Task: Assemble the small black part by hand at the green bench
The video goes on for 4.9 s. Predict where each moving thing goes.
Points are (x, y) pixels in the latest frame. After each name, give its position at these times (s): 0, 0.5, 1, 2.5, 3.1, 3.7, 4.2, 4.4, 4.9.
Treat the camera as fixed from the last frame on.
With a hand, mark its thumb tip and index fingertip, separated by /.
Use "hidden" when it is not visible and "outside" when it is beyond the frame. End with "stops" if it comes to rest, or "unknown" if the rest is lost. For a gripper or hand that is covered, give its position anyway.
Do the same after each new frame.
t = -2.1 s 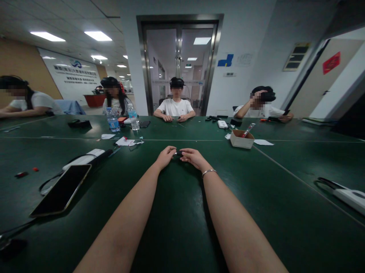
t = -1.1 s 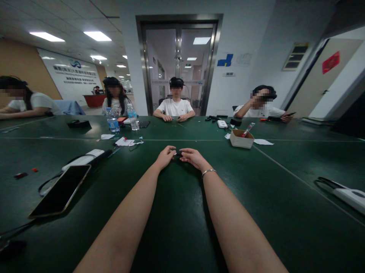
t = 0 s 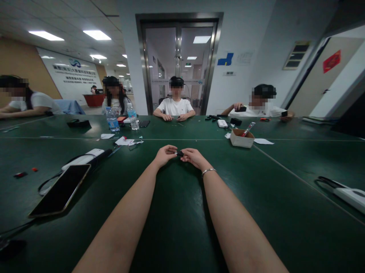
left hand: (183, 156)/(182, 150) (183, 156)/(182, 150) (183, 154)/(182, 150) (182, 152)/(181, 149) (182, 152)/(181, 149) (182, 152)/(181, 149) (178, 150)/(181, 152) (176, 147)/(177, 152) (180, 151)/(180, 151)
right hand: (187, 153)/(187, 152) (187, 154)/(187, 148) (188, 152)/(189, 147) (188, 150)/(188, 149) (187, 149)/(186, 149) (187, 154)/(186, 146) (184, 161)/(181, 153) (181, 160)/(179, 152) (185, 152)/(184, 151)

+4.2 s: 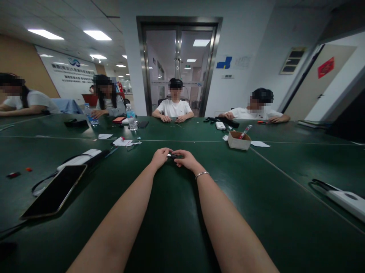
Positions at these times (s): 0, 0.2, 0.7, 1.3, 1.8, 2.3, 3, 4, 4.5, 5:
left hand: (176, 151)/(179, 154) (174, 148)/(175, 154) (178, 152)/(178, 153) (177, 152)/(174, 161) (176, 150)/(174, 160) (179, 152)/(179, 155) (179, 152)/(178, 158) (177, 149)/(174, 160) (178, 150)/(176, 161) (179, 154)/(181, 152)
right hand: (181, 162)/(178, 155) (178, 161)/(177, 154) (183, 153)/(182, 153) (182, 159)/(180, 154) (181, 158)/(180, 152) (184, 152)/(182, 154) (183, 154)/(182, 152) (182, 158)/(180, 152) (178, 159)/(178, 155) (179, 156)/(180, 156)

